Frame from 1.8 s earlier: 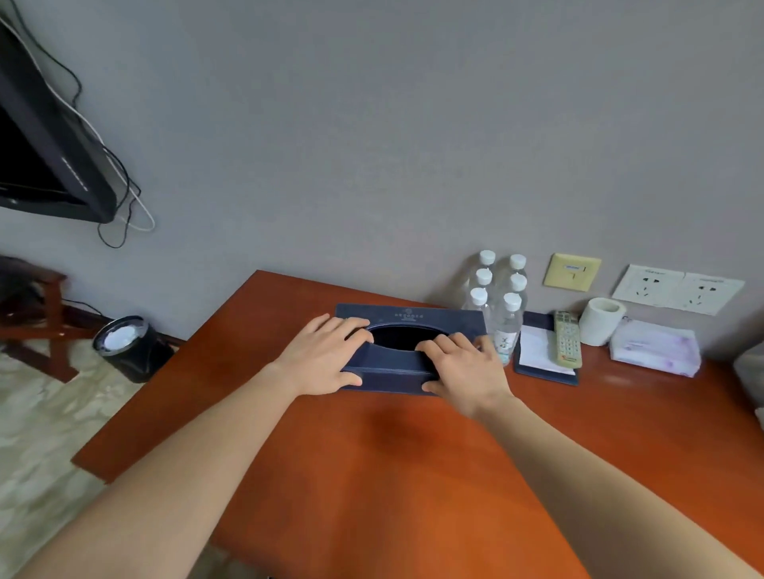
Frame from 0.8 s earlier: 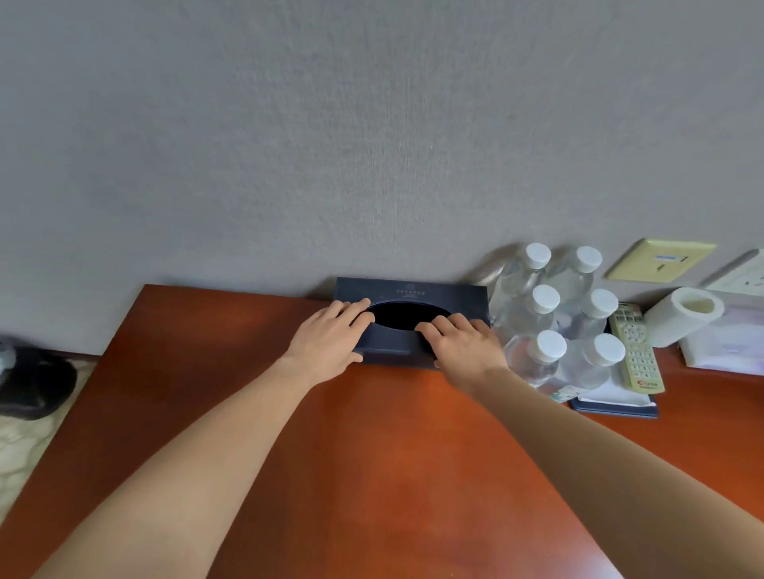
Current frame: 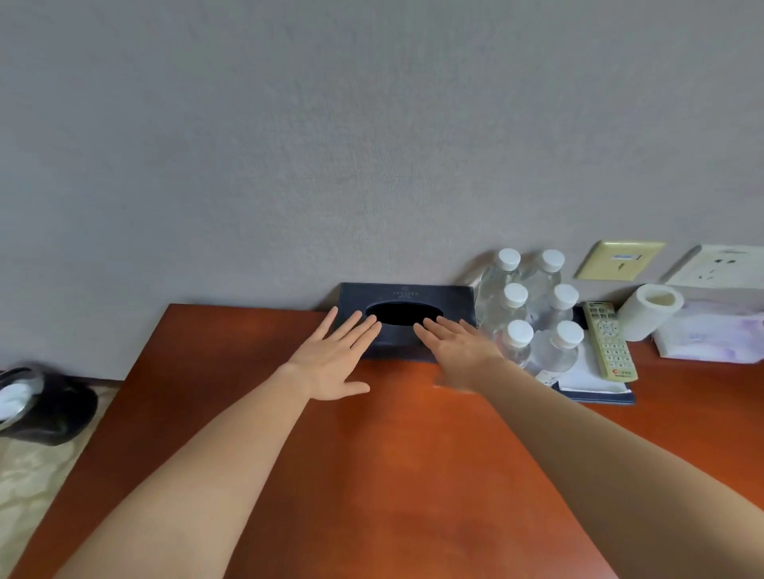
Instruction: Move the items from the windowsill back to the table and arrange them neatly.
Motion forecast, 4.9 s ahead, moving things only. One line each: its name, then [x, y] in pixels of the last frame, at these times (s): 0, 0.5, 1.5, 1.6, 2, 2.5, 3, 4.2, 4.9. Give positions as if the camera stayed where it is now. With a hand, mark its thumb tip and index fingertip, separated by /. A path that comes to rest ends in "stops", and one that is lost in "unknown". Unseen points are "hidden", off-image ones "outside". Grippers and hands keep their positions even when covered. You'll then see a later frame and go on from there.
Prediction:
left hand: [370, 383]/[376, 317] [466, 447]/[484, 348] unknown
right hand: [430, 375]/[416, 316] [561, 456]/[546, 353] unknown

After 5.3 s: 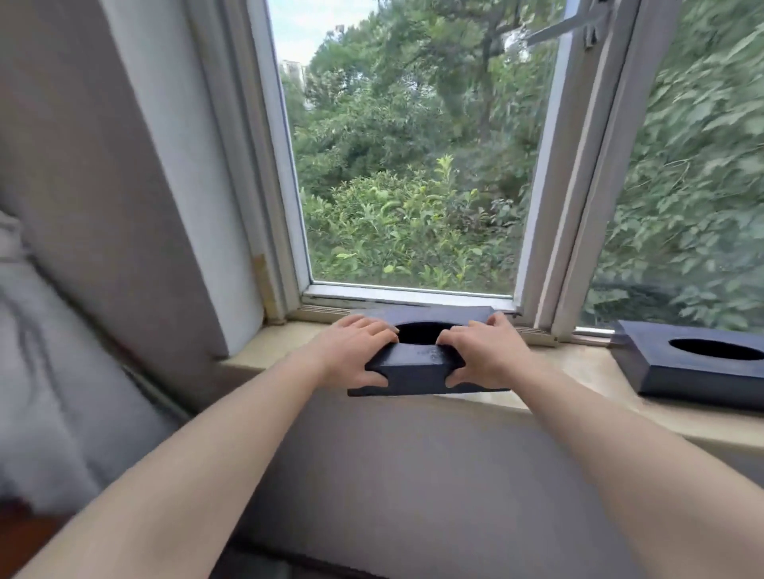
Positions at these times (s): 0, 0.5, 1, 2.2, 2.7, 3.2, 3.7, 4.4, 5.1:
dark blue tissue box: [421, 347] [131, 421] outside hidden hidden hidden hidden hidden hidden
left hand: [392, 380]/[398, 335] [101, 481]/[99, 420] outside unknown
right hand: [442, 380]/[439, 344] [174, 441]/[156, 401] outside unknown

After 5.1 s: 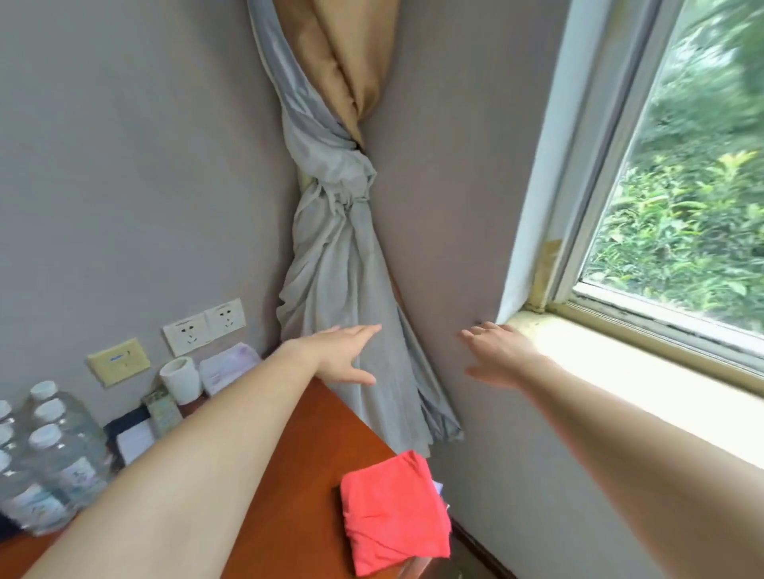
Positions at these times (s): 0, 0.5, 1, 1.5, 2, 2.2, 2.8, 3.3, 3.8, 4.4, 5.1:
dark blue tissue box: hidden outside outside outside outside outside outside outside [611, 392] [350, 410] [14, 560]
left hand: [377, 377]/[380, 318] [613, 409]/[646, 362] outside outside outside outside outside outside [561, 416]/[575, 368] [310, 464]/[310, 400] outside
right hand: [465, 363]/[459, 336] [758, 459]/outside outside outside outside outside outside outside [638, 426]/[627, 378] [379, 425]/[354, 382] [93, 542]/[51, 505]

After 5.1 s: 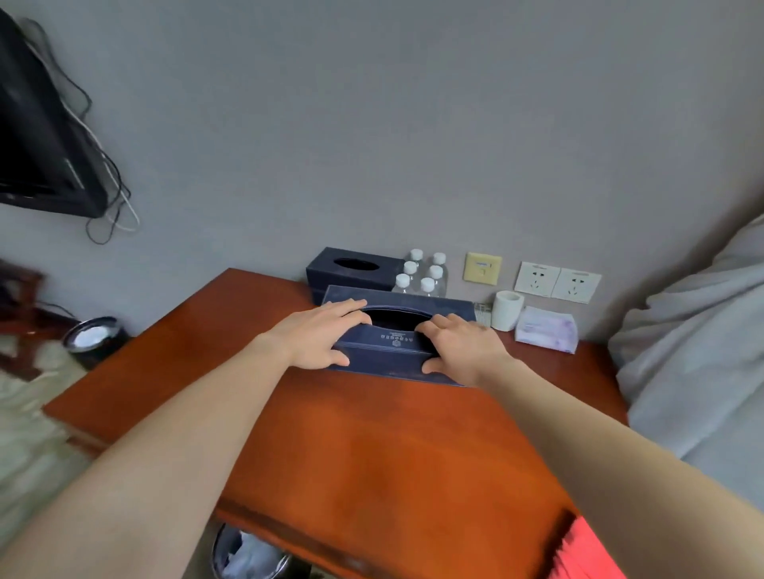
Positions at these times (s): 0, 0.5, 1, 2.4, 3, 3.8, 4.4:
dark blue tissue box: [396, 332] [333, 262] [347, 245] [350, 251] stops
left hand: [347, 357]/[372, 316] [294, 277]/[315, 253] [314, 257]/[332, 238] [427, 281]/[449, 249] outside unknown
right hand: [419, 358]/[416, 320] [346, 280]/[349, 258] [353, 260]/[357, 243] [469, 298]/[495, 259] outside unknown

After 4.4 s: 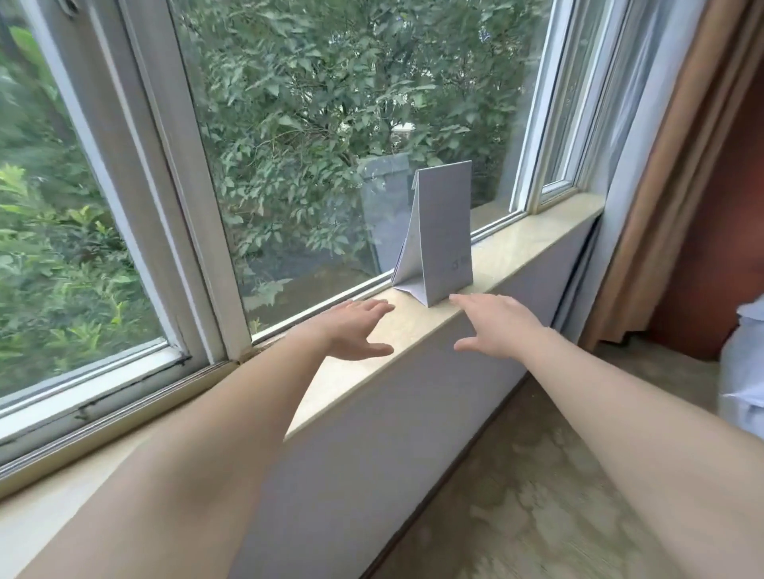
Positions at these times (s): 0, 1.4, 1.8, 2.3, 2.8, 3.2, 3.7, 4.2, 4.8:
white standing sign with QR codes: [442, 233] [437, 233] [394, 264] [269, 429] hidden hidden hidden hidden hidden
left hand: [392, 346]/[393, 301] [426, 291]/[424, 288] [393, 342]/[391, 328] outside/[289, 575] unknown
right hand: [451, 341]/[451, 290] [466, 269]/[462, 266] [427, 291]/[422, 287] [325, 422]/[316, 429] outside unknown

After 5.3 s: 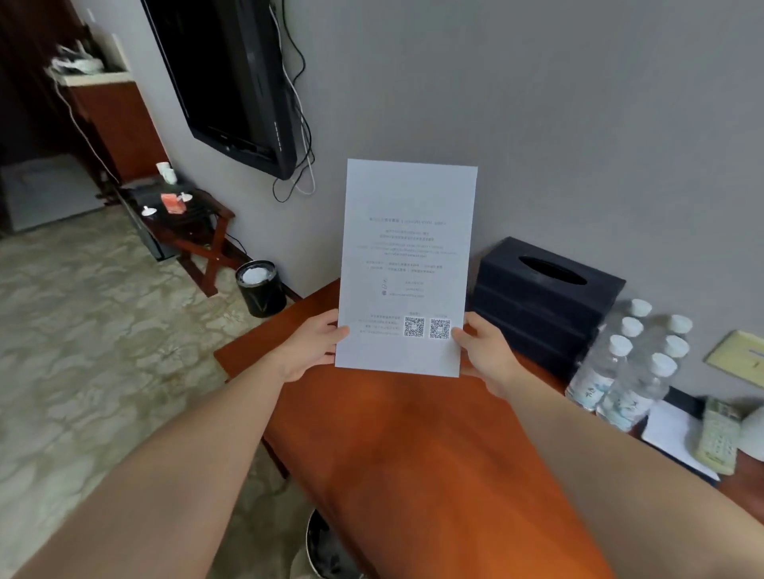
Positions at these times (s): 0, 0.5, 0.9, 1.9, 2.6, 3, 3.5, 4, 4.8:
white standing sign with QR codes: [405, 267] [408, 232] [435, 239] [441, 246] [434, 242] [434, 242] hidden hidden hidden
left hand: [354, 328]/[361, 313] [362, 266]/[373, 261] [389, 269]/[400, 266] [398, 273]/[398, 270] [460, 322]/[482, 286] [643, 469]/[664, 409] outside outside outside
right hand: [458, 328]/[445, 318] [434, 284]/[428, 278] [451, 287]/[446, 284] [438, 290]/[460, 290] [488, 343]/[531, 307] [689, 521]/[755, 469] outside outside outside

